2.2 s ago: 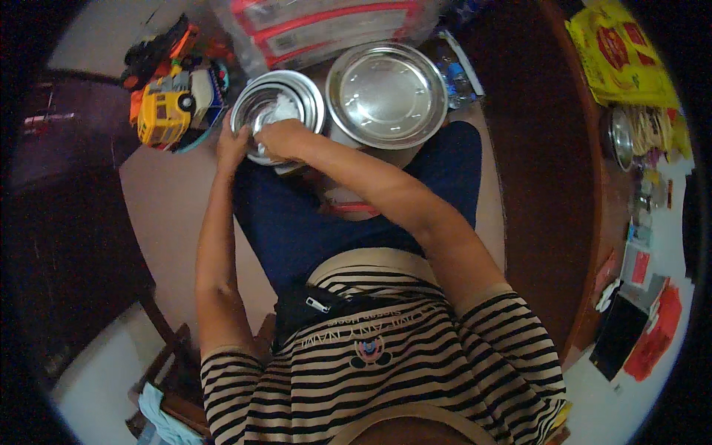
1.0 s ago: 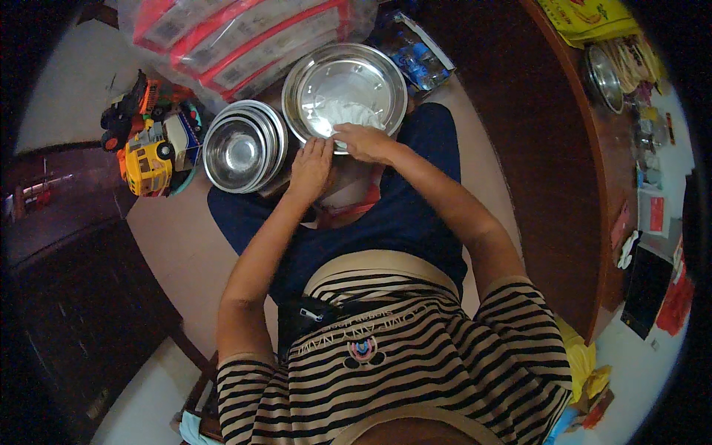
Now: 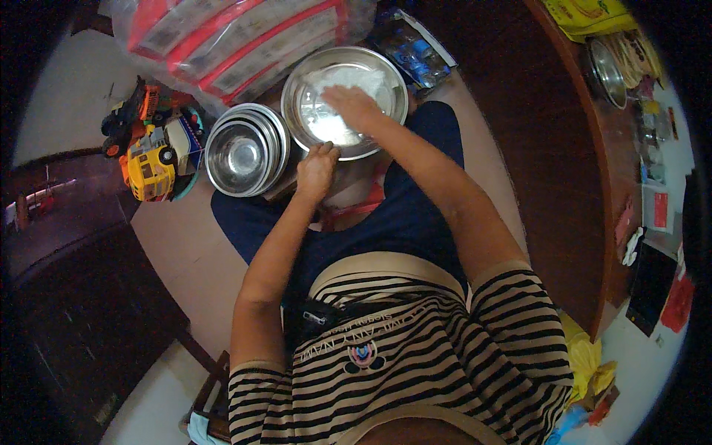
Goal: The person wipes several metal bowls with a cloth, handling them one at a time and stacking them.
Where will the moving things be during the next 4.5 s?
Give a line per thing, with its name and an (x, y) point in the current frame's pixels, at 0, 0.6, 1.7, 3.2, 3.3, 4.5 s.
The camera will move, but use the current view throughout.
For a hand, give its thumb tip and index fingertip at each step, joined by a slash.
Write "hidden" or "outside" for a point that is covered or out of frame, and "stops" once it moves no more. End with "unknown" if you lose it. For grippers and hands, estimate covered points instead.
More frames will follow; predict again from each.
white cloth: (362, 98) (355, 117) (352, 90) (337, 97) (336, 94) (370, 79)
right hand: (344, 108)/(327, 95) (337, 131)/(329, 128) (339, 103)/(330, 91) (339, 132)/(326, 123) (340, 127)/(327, 117) (369, 113)/(357, 98)

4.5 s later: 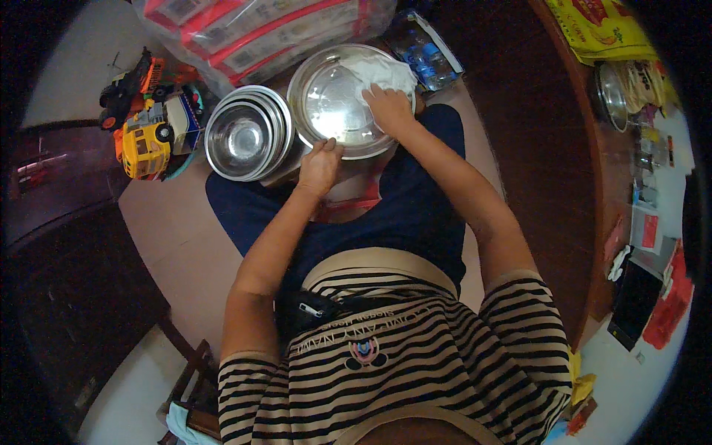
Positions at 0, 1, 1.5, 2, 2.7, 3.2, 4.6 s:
white cloth: (380, 76) (386, 90) (346, 82) (399, 98) (387, 74) (356, 94) (398, 113)
right hand: (376, 109)/(365, 94) (377, 126)/(368, 110) (336, 114)/(321, 101) (377, 122)/(372, 114) (373, 102)/(367, 92) (337, 119)/(332, 114) (371, 121)/(367, 111)

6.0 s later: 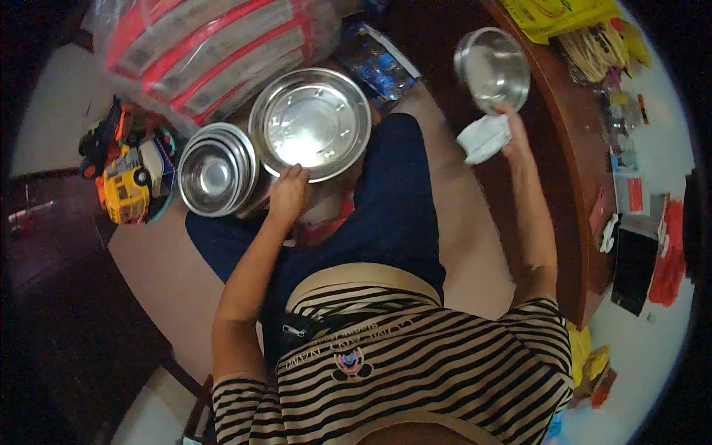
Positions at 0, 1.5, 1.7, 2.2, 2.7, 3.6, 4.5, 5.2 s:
white cloth: (484, 138) (316, 125) (300, 130) (309, 140) (311, 142) (319, 111) (379, 124) (360, 129)
matte steel bowl: (496, 70) (311, 128) (309, 128) (310, 128) (311, 128) (312, 129) (313, 131) (277, 107)
shiny steel bowl: (481, 65) hidden hidden hidden hidden hidden hidden (314, 134)
left hand: (306, 183)/(308, 172) (293, 153)/(273, 136) (291, 154)/(272, 135) (291, 155)/(274, 135) (292, 155)/(274, 136) (292, 155)/(273, 136) (322, 172)/(317, 160) (250, 110)/(262, 113)
right hand: (500, 104)/(490, 105) (325, 145)/(312, 133) (307, 150)/(292, 137) (306, 154)/(298, 142) (318, 157)/(309, 150) (318, 135)/(312, 124) (387, 122)/(382, 106) (362, 131)/(362, 114)

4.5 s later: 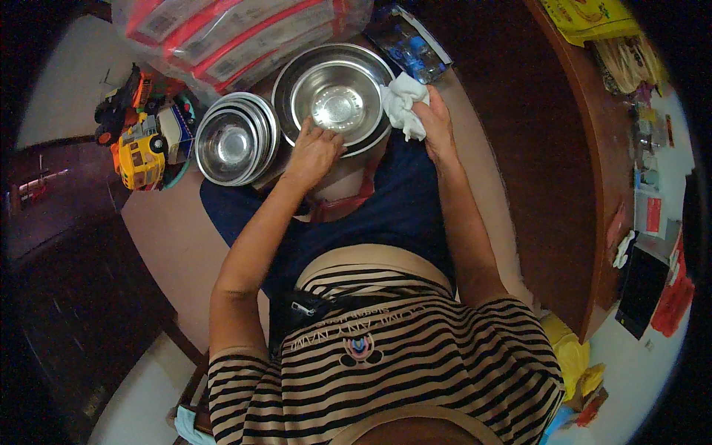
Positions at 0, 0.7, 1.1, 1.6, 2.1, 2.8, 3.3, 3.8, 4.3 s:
white cloth: (405, 103) (386, 106) (311, 85) (339, 79) (360, 69) (361, 94) (384, 155) (364, 86) (351, 107)
matte steel bowl: (337, 105) (300, 75) (316, 108) (317, 104) (311, 110) (306, 77) (338, 90) (338, 111) (338, 112)
left hand: (343, 148)/(338, 136) (272, 79)/(284, 83) (273, 99)/(295, 110) (283, 111)/(303, 129) (252, 108)/(279, 101) (341, 128)/(343, 103) (295, 122)/(282, 105) (329, 150)/(315, 119) (326, 153)/(310, 119)
right hand: (413, 103)/(409, 86) (387, 108)/(389, 91) (309, 122)/(304, 93) (341, 98)/(341, 70) (363, 67)/(352, 56) (350, 98)/(359, 70) (397, 84)/(389, 73) (374, 85)/(375, 57) (355, 116)/(351, 107)

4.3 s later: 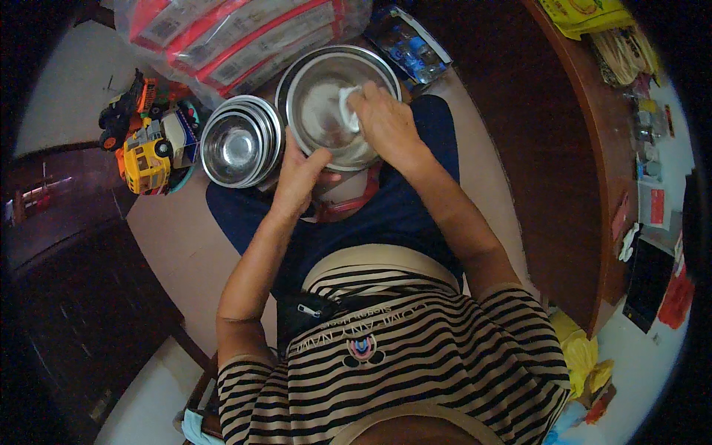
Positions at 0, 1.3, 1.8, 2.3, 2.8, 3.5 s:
white cloth: (352, 108) (349, 93) (334, 127) (328, 139) (311, 124) (322, 138)
right hand: (356, 116)/(351, 108) (358, 106)/(349, 98) (340, 138)/(335, 126) (328, 140)/(320, 132) (321, 128)/(314, 120) (322, 142)/(314, 131)

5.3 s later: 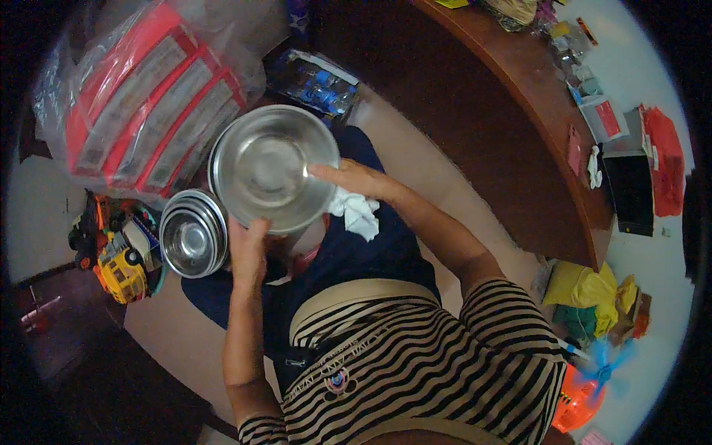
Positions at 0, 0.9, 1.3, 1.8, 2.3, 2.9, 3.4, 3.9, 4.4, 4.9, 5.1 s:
white cloth: (355, 211) (520, 83) (527, 86) (394, 116) (260, 226) (270, 231) (276, 232) (266, 220) (269, 221) (255, 225) (243, 183)
matte steel bowl: (277, 169) (530, 61) (536, 65) (518, 73) stops
shiny steel bowl: hidden (267, 169) (265, 169) (258, 174) (260, 194) (270, 194) (268, 197) (257, 196) (251, 200) (248, 204) (255, 204)
left hand: (260, 216)/(252, 193) (244, 202)/(231, 203) (249, 199)/(243, 206) (236, 196)/(229, 199) (232, 224)/(211, 196) (235, 218)/(216, 190) (235, 222)/(212, 192) (229, 223)/(204, 196) (227, 230)/(205, 202) (220, 233)/(195, 206) (231, 233)/(209, 205)
right hand: (315, 162)/(306, 177) (526, 69)/(512, 69) (530, 66)/(514, 66) (416, 97)/(396, 93) (270, 233)/(253, 226) (274, 235)/(260, 225) (275, 232)/(262, 222) (276, 211)/(269, 201) (274, 228)/(260, 222) (271, 234)/(258, 230) (260, 184)/(247, 177)

